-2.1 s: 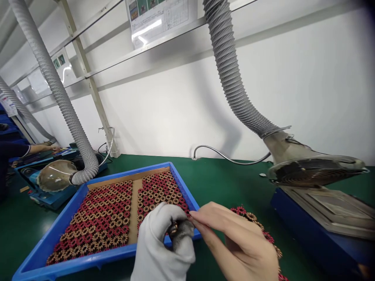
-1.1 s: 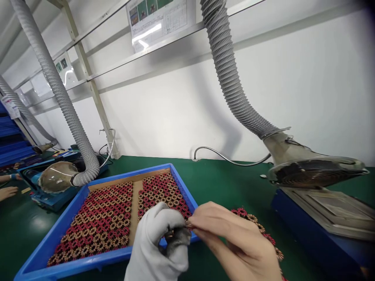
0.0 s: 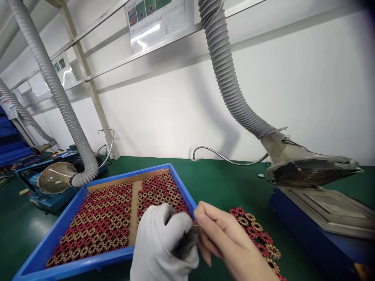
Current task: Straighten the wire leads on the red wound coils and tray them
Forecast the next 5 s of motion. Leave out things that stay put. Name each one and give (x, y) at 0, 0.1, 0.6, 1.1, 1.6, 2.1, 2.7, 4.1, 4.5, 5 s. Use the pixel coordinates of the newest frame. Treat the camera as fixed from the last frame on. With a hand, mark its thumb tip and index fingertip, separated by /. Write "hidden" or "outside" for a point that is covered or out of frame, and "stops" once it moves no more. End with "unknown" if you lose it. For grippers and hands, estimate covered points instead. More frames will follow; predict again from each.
copper wound stator coil: (174, 231) (174, 231) (179, 234) (173, 229) (177, 232) (179, 233) (181, 234) (188, 217) (175, 223) (182, 214)
left hand: (176, 228)/(186, 230) (171, 229)/(185, 230) (176, 233)/(188, 231) (176, 232)/(187, 233) (178, 235)/(191, 236) (179, 230)/(189, 231) (189, 244)/(191, 243) (185, 213)/(186, 207) (172, 213)/(173, 212) (176, 228)/(181, 207)
right hand: (197, 209)/(208, 240) (203, 212)/(204, 236) (196, 221)/(200, 242) (192, 224)/(187, 226) (193, 226)/(188, 230) (198, 216)/(207, 241) (195, 226)/(197, 239) (187, 222)/(183, 204) (182, 219)/(176, 207) (185, 207)/(177, 200)

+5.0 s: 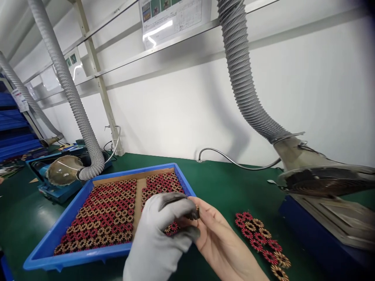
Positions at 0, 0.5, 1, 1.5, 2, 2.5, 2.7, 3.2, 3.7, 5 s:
copper wound stator coil: (194, 214) (186, 217) (185, 219) (187, 222) (186, 227) (188, 227) (188, 226) (190, 226) (193, 225) (188, 216)
left hand: (187, 227)/(193, 207) (174, 208)/(176, 198) (164, 202)/(163, 193) (181, 210)/(182, 213) (180, 209)/(182, 211) (184, 216)/(185, 215) (164, 204)/(161, 199) (188, 226)/(202, 227) (188, 221)/(192, 211) (192, 236)/(190, 198)
right hand: (198, 207)/(188, 199) (188, 221)/(184, 204) (193, 218)/(185, 206) (194, 216)/(194, 213) (191, 227)/(199, 224) (193, 227)/(200, 223) (193, 226)/(200, 220) (188, 234)/(186, 208) (194, 225)/(188, 209) (192, 209)/(192, 210)

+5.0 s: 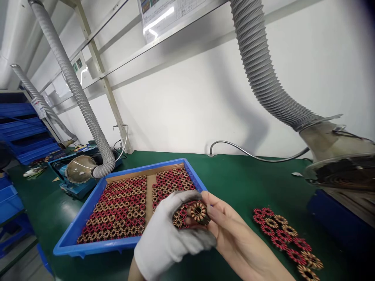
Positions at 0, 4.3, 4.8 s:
left hand: (203, 231)/(200, 193) outside/(273, 253) unknown

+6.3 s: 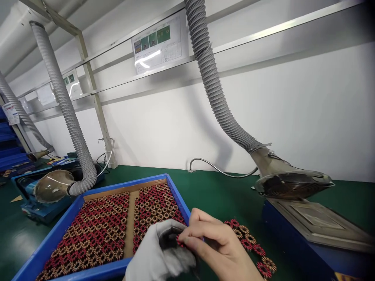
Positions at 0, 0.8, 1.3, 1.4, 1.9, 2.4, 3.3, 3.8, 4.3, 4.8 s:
red wound stator coil: (180, 240) (193, 257) (180, 245) (181, 244) (186, 237) (185, 236) (186, 235) (186, 232) (184, 239) (182, 245)
left hand: (195, 257)/(192, 243) (207, 275)/(196, 254) (198, 268)/(188, 239) (197, 272)/(189, 240) (186, 230)/(190, 228) (185, 231)/(192, 231) (177, 229)/(188, 228) (177, 228)/(187, 223) (191, 241)/(193, 228) (191, 252)/(190, 242)
right hand: (180, 233)/(176, 249) (208, 217)/(211, 246) (186, 244)/(184, 253) (184, 239)/(188, 254) (191, 228)/(195, 251) (189, 225)/(196, 249) (188, 221)/(192, 246) (189, 218)/(192, 241) (191, 225)/(193, 248) (189, 229)/(177, 221)

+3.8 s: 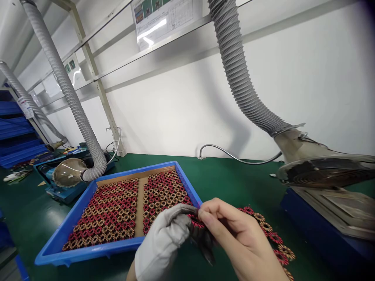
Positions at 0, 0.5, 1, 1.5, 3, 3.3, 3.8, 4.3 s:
red wound stator coil: (196, 221) (194, 227) (192, 234) (191, 227) (195, 223) (200, 226) (181, 220) (189, 233)
left hand: (187, 217)/(197, 211) (202, 232)/(204, 216) (203, 244)/(201, 231) (209, 249)/(197, 227) (193, 218)/(197, 222) (194, 217)/(200, 226) (183, 229)/(190, 215) (217, 261)/(196, 228)
right hand: (200, 207)/(203, 230) (202, 215)/(205, 238) (200, 218)/(187, 209) (210, 216)/(204, 231) (198, 216)/(207, 242) (201, 208)/(203, 230) (197, 223)/(213, 251) (192, 230)/(191, 242)

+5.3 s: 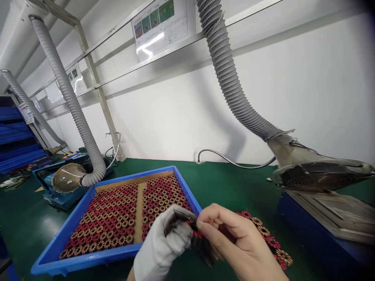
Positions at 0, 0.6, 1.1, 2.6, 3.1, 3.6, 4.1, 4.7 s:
red wound stator coil: (192, 226) (191, 225) (182, 229) (179, 235) (176, 234) (175, 230) (174, 227) (177, 234)
left hand: (193, 221)/(194, 225) (189, 221)/(198, 221) (185, 232)/(193, 228) (183, 233)/(193, 235) (177, 229)/(185, 233) (173, 229)/(183, 232) (183, 236)/(191, 225) (178, 232)/(188, 236)
right hand: (197, 217)/(200, 239) (197, 212)/(197, 228) (199, 219)/(200, 235) (199, 232)/(191, 234) (199, 231)/(192, 229) (202, 223)/(198, 231) (195, 216)/(205, 246) (199, 229)/(190, 236)

